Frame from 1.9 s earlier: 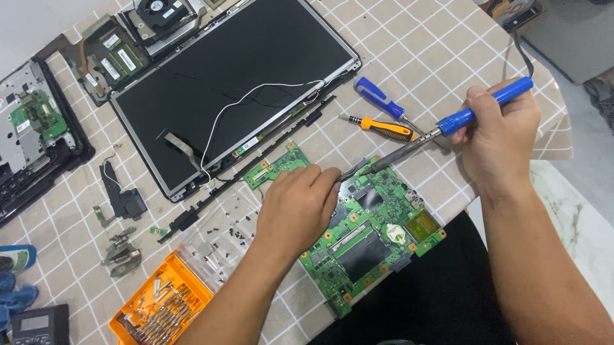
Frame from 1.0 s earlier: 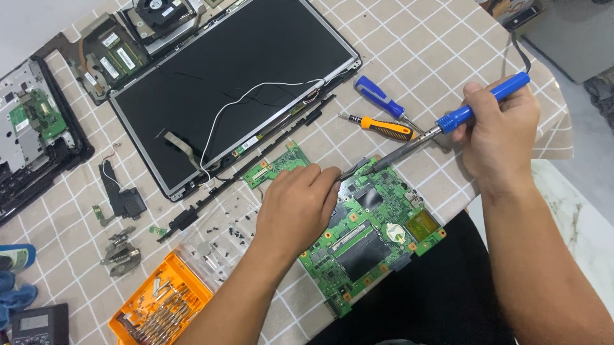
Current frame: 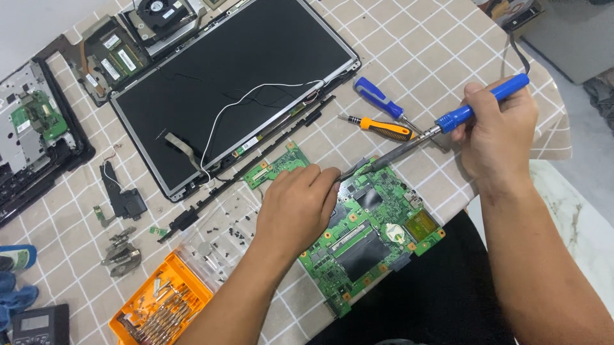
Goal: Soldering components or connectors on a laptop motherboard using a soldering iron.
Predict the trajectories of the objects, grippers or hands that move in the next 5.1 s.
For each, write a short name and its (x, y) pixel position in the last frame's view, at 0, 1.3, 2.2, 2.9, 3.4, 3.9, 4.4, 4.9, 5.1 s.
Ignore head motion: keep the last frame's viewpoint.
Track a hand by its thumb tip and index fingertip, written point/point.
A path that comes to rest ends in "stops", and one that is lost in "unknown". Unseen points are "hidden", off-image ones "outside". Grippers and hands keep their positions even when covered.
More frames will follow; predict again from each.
blue-handled soldering iron: (444, 125) (441, 125) (456, 124) (459, 125) stops
thin metal tweezers: (342, 176) (342, 176) (348, 187) (345, 189) (348, 189) stops
left hand: (335, 184)/(335, 174) (336, 184)/(336, 176) (340, 192)/(338, 183) (335, 198)/(331, 197) (338, 196)/(332, 196) stops
right hand: (475, 87)/(485, 92) (475, 87)/(484, 94) (497, 89)/(504, 92) (499, 89)/(505, 94) (500, 90)/(507, 93) (502, 90)/(507, 93) (498, 93)/(506, 93) (502, 92)/(507, 96) (503, 90)/(511, 90)

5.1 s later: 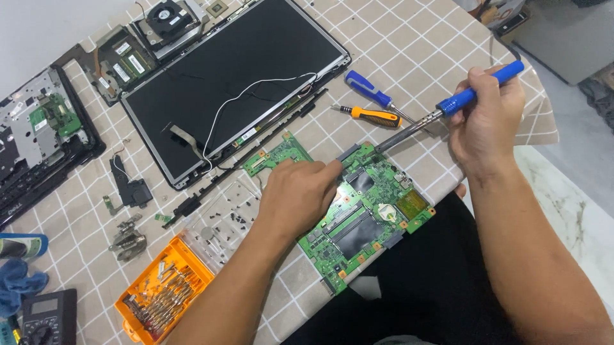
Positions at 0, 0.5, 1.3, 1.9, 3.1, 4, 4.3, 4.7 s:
blue-handled soldering iron: (445, 107) (443, 110) (444, 108) (445, 108) (440, 114) (452, 100) (430, 118) (437, 117)
thin metal tweezers: (344, 168) (341, 168) (336, 169) (337, 168) (132, 288) (85, 336) (189, 267) (328, 172)
left hand: (332, 178)/(330, 177) (332, 179)/(329, 177) (327, 177)/(324, 179) (326, 176)/(323, 179) (135, 296)/(133, 289) (96, 337)/(93, 330) (178, 276)/(172, 268) (327, 176)/(325, 168)
right hand: (480, 72)/(487, 73) (477, 74)/(485, 74) (478, 72)/(486, 73) (480, 72)/(485, 74) (458, 111)/(452, 105) (470, 117)/(464, 101) (462, 86)/(464, 85) (472, 83)/(473, 84)

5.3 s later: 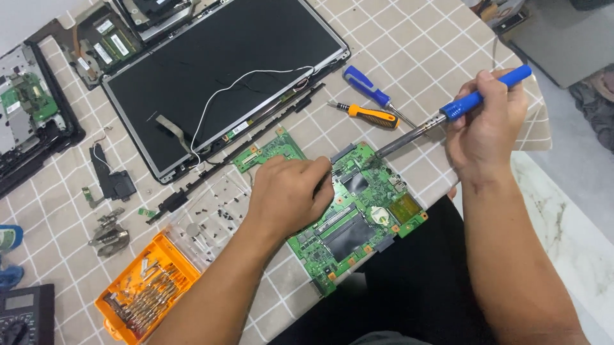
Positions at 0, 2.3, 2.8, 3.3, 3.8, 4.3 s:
blue-handled soldering iron: (449, 112) hidden (434, 114) (442, 115) (431, 102) (432, 103)
thin metal tweezers: (331, 172) outside (141, 267) (322, 167) (327, 157) (329, 157)
left hand: (323, 175)/(320, 175) outside (157, 263)/(145, 254) (317, 171)/(313, 167) (315, 165)/(312, 165) (317, 161)/(314, 165)

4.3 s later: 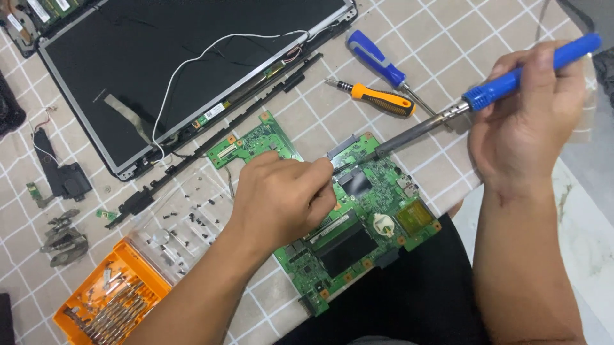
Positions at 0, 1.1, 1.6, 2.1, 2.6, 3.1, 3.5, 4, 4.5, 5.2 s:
blue-handled soldering iron: (474, 100) (490, 110) (488, 113) (491, 115) (493, 122) (493, 122) (497, 125) (496, 122) (494, 118) (477, 100)
thin metal tweezers: (336, 172) (338, 189) (342, 186) (347, 187) stops
left hand: (320, 176)/(317, 183) (329, 198)/(325, 200) (331, 194)/(328, 195) (339, 196)/(330, 197) (343, 198)/(334, 196) (343, 191)/(337, 195) (343, 188)/(337, 190) stops
right hand: (544, 56)/(542, 53) (579, 71)/(563, 74) (569, 70)/(561, 70) (566, 73)/(567, 76) (560, 85)/(577, 83) (554, 81)/(576, 84) (561, 81)/(582, 86) (567, 82)/(578, 82) (571, 75)/(570, 77) (543, 50)/(533, 47)

